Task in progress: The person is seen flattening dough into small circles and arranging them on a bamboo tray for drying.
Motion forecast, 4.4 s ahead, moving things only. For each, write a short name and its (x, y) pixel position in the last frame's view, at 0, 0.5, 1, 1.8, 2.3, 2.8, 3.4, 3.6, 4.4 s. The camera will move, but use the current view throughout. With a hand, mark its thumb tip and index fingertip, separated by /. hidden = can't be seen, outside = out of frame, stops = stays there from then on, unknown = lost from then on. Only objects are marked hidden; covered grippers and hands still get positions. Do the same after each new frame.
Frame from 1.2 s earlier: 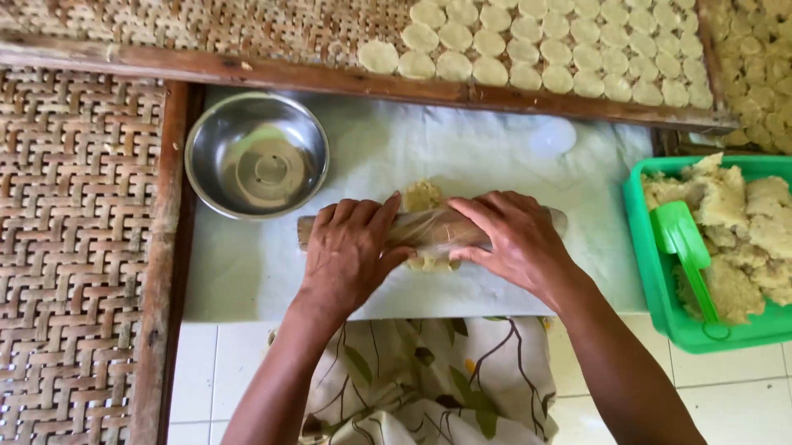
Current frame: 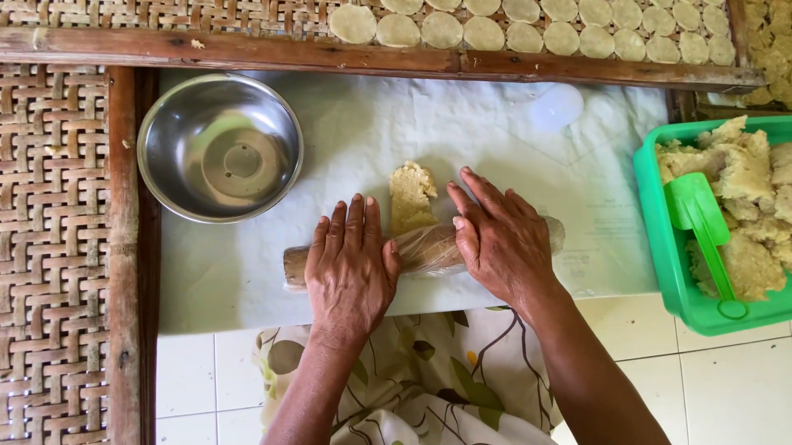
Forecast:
plastic-wrapped wooden rolling pin: (424, 251) (423, 271) (422, 239) (432, 310) (433, 251) (437, 289) (430, 228) (426, 225) (432, 251)
left hand: (388, 241)/(367, 199) (389, 278)/(367, 231) (388, 215)/(369, 163) (417, 324)/(387, 254) (402, 234)/(379, 185) (406, 293)/(380, 242) (393, 179)/(379, 124) (386, 175)/(376, 120) (397, 248)/(370, 199)
right hand: (459, 220)/(454, 187) (463, 254)/(466, 209) (452, 197)/(444, 159) (446, 328)/(452, 266) (457, 224)/(441, 185) (474, 264)/(466, 222) (462, 172)/(454, 134) (455, 164)/(449, 124) (457, 211)/(437, 168)

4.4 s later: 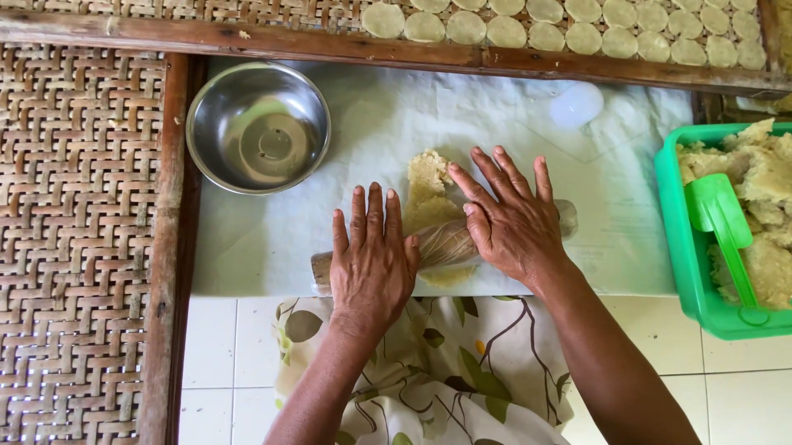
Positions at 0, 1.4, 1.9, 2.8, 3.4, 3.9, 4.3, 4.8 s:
plastic-wrapped wooden rolling pin: (444, 245) (421, 218) (414, 212) (410, 238) (434, 222) (434, 244) (436, 232) (431, 228)
flattened piece of dough: (437, 216) (423, 250) (423, 247) (428, 203) stops
left hand: (411, 241)/(387, 193) (372, 266)/(344, 199) (369, 264)/(337, 195) (376, 275)/(360, 208) (401, 203)/(381, 157) (401, 243)/(379, 200) (401, 198)/(393, 145) (391, 202)/(373, 156)
right hand: (471, 208)/(453, 166) (437, 290)/(439, 280) (441, 295)/(432, 279) (482, 273)/(465, 253) (466, 185)/(453, 144) (476, 208)/(463, 164) (475, 182)/(468, 143) (461, 177)/(449, 136)

